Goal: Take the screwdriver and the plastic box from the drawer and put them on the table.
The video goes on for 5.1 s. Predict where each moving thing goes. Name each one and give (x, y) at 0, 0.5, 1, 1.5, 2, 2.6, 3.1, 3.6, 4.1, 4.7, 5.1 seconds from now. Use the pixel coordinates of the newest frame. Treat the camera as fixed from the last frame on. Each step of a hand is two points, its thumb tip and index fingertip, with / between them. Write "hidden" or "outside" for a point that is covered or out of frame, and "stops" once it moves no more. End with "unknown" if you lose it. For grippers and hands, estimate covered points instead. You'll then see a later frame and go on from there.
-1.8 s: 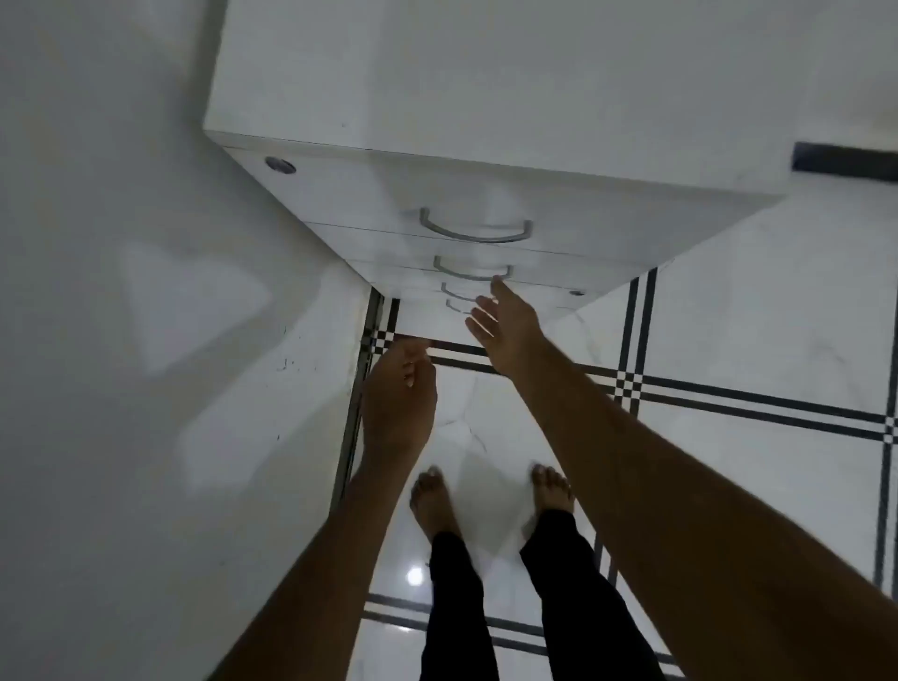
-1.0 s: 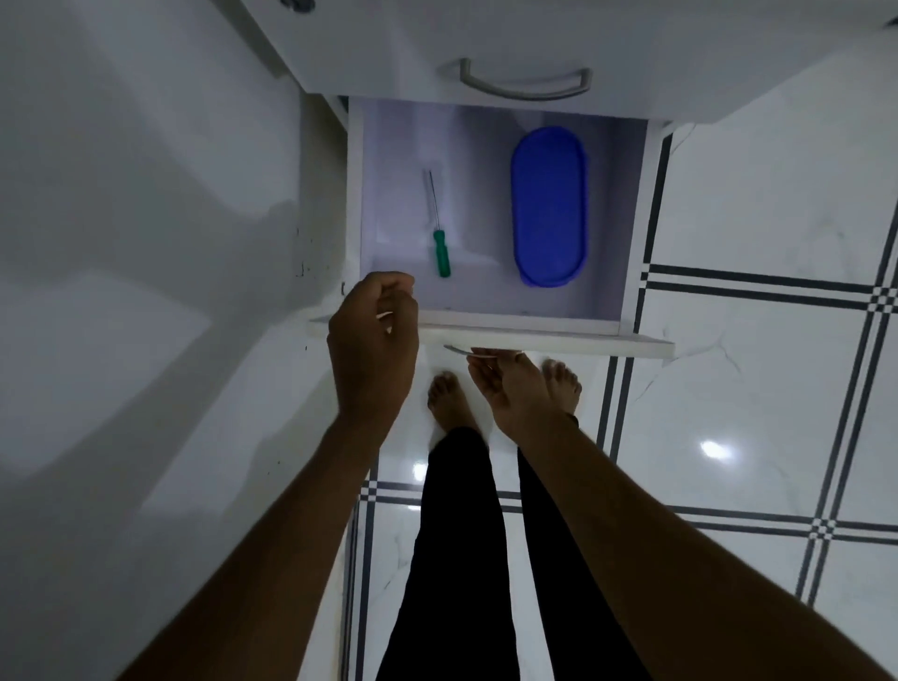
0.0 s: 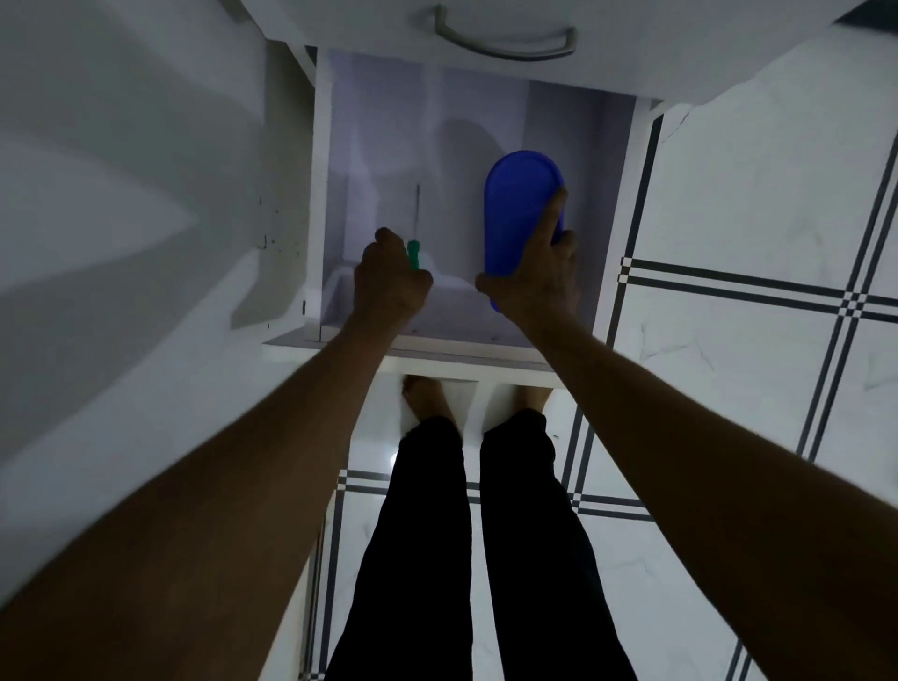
white drawer with metal handle: (463, 274) (463, 274) (466, 236) (472, 141) (479, 116) (479, 139) stops
green-handled screwdriver: (414, 243) (340, 424) (361, 311) (448, 167) (462, 89) (530, 183) outside hidden hidden outside outside
oval plastic box with blue lid: (523, 225) (563, 357) (561, 354) (600, 243) (603, 244) (666, 296) outside outside hidden outside outside
left hand: (425, 269)/(398, 241) (395, 398)/(381, 407) (411, 298)/(392, 305) (465, 203)/(441, 194) (466, 138)/(439, 127) (523, 236)/(495, 229) outside unknown
right hand: (474, 283)/(561, 193) (493, 419)/(592, 327) (485, 409)/(591, 338) (528, 297)/(627, 236) (537, 300)/(630, 237) (586, 340)/(685, 285) outside outside outside outside outside

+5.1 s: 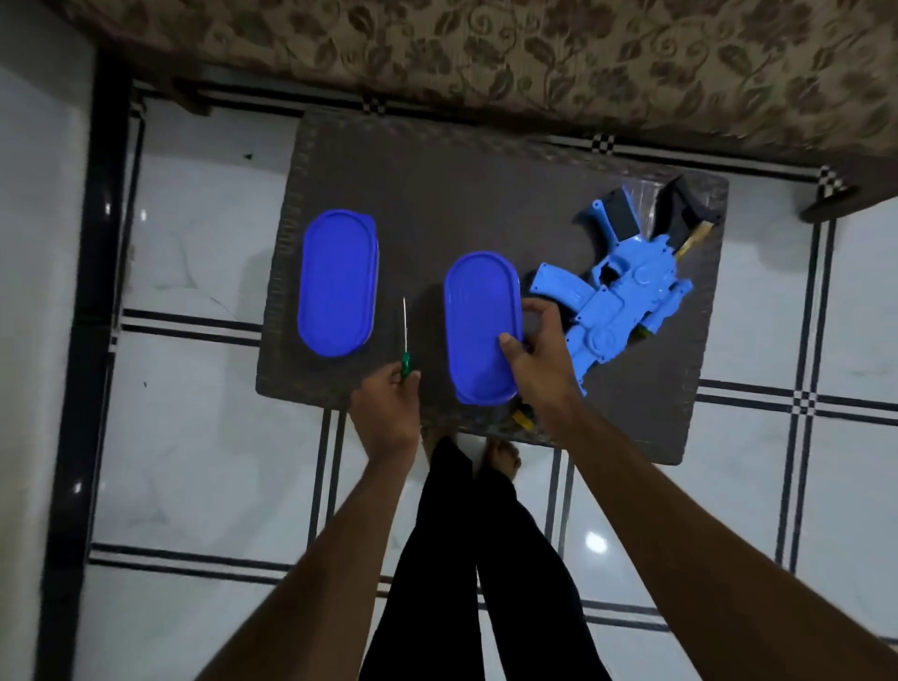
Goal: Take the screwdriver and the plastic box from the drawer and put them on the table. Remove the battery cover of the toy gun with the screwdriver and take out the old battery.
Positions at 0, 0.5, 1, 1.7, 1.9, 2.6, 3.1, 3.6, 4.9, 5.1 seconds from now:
green-handled screwdriver: (406, 351) (412, 331) stops
left hand: (415, 369)/(407, 371) (416, 349)/(402, 343) (439, 405)/(430, 393) outside unknown
right hand: (504, 336)/(518, 310) (506, 318)/(520, 298) (566, 352)/(564, 318) outside unknown

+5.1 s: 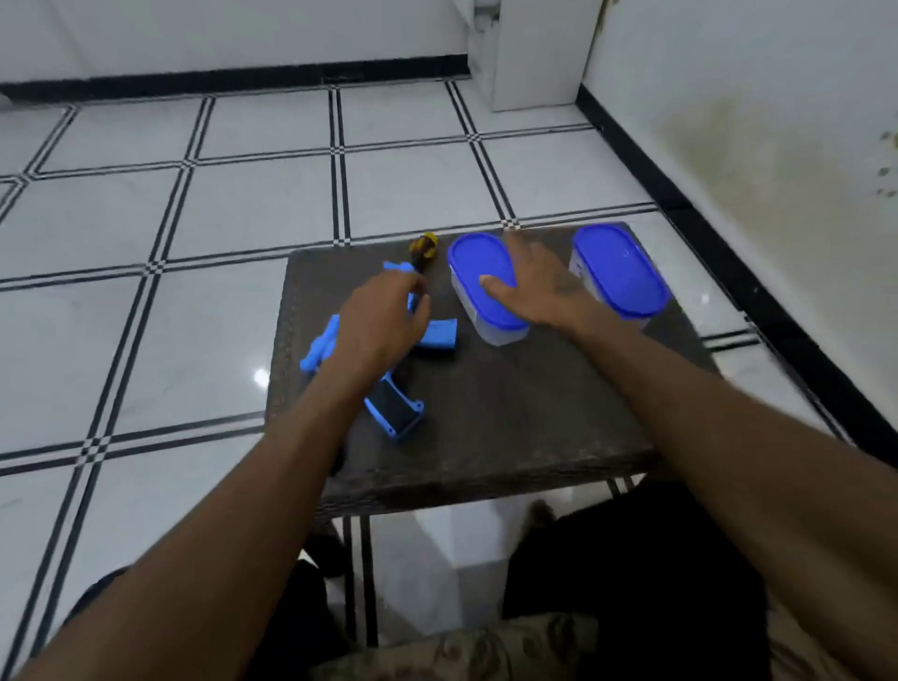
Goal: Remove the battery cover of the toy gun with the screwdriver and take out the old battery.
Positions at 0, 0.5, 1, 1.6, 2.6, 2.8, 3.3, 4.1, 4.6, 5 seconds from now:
green-handled screwdriver: (536, 277) (536, 277) (536, 277) (536, 277) (536, 277) (536, 277) (515, 296) (466, 341) (451, 393) (454, 378)
oval plastic box with blue lid: (488, 286) (484, 284) (502, 319) (617, 361) (600, 330) (611, 339) (629, 334) stops
blue toy gun: (379, 362) (379, 362) (379, 362) (379, 362) (379, 362) (375, 332) (380, 329) (387, 348) (392, 351) (399, 341)
left hand: (422, 297)/(422, 288) (398, 362)/(377, 323) (402, 373)/(378, 325) (408, 378)/(379, 331) (406, 377)/(380, 330) (398, 370)/(374, 332) (377, 336)/(355, 312) (396, 402)/(366, 355) (417, 410)/(371, 359) (423, 398)/(378, 348)
right hand: (484, 279)/(511, 237) (456, 306)/(481, 251) (489, 351)/(511, 297) (606, 409)/(631, 356) (599, 374)/(608, 322) (575, 322)/(583, 289) (521, 273)/(525, 264) (464, 339)/(445, 296) (446, 383)/(447, 339) (451, 372)/(447, 329)

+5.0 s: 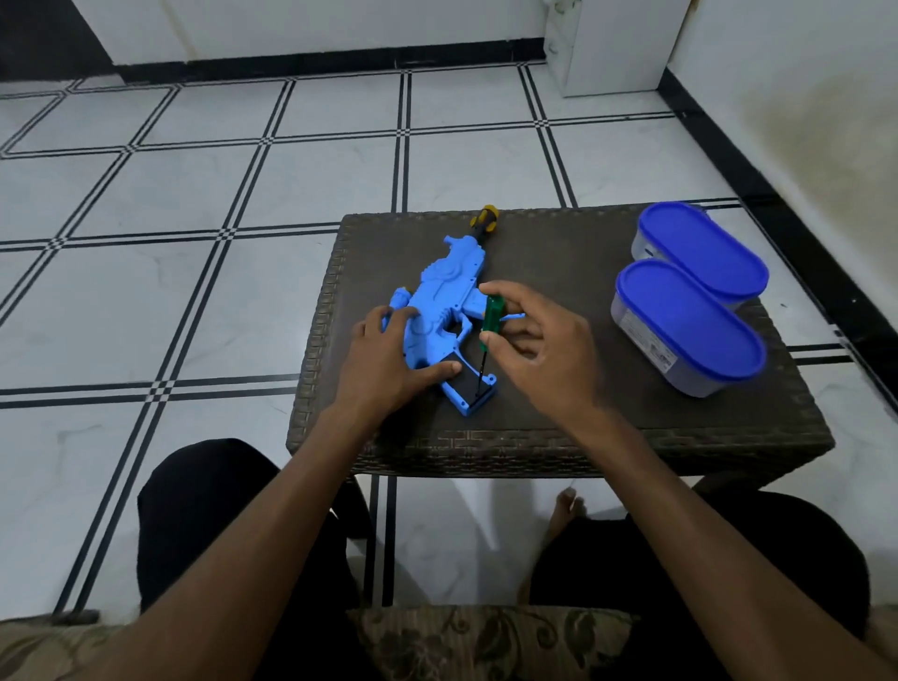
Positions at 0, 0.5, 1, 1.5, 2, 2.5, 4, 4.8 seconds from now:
green-handled screwdriver: (488, 340) (477, 350) (476, 350) (477, 351) (481, 357) (476, 359) (481, 353) (480, 350)
left hand: (456, 363)/(415, 310) (468, 375)/(416, 313) (465, 386)/(417, 314) (465, 385)/(417, 311) (462, 390)/(416, 312) (467, 386)/(418, 312) (467, 388)/(417, 309) (468, 388)/(445, 296)
right hand: (486, 335)/(485, 287) (462, 333)/(471, 301) (480, 321)/(467, 302) (472, 338)/(460, 326) (462, 337)/(461, 321) (477, 338)/(463, 326) (471, 333)/(473, 307) (468, 322)/(464, 303)

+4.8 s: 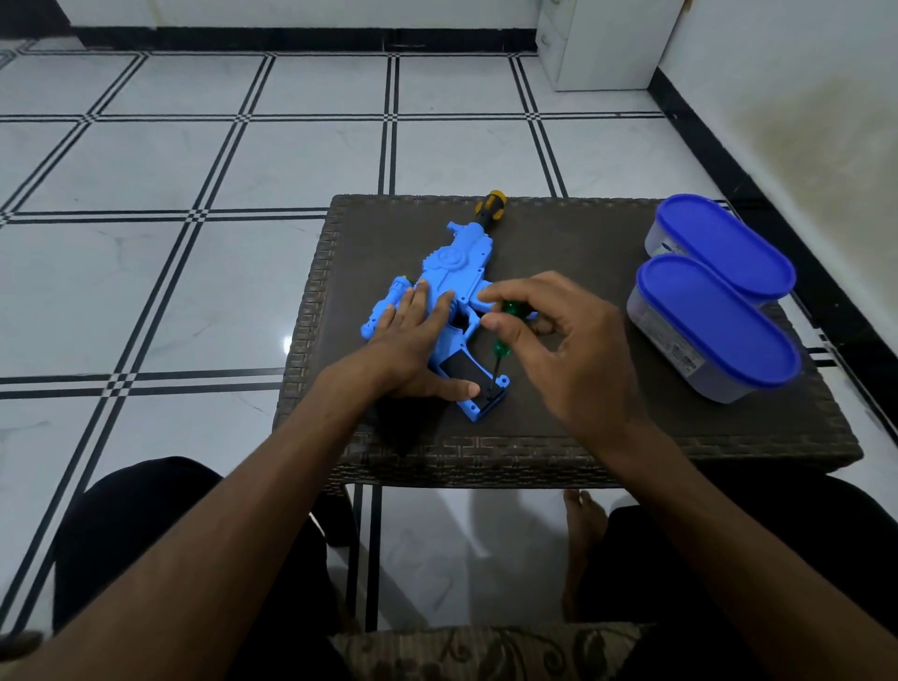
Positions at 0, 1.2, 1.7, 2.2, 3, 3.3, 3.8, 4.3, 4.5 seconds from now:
right hand: (488, 314)/(484, 292) (511, 332)/(484, 305) (507, 336)/(493, 297) (504, 334)/(490, 296) (484, 341)/(478, 313) (511, 332)/(493, 302) (508, 331)/(484, 296) (510, 336)/(492, 302) (484, 345)/(479, 315)

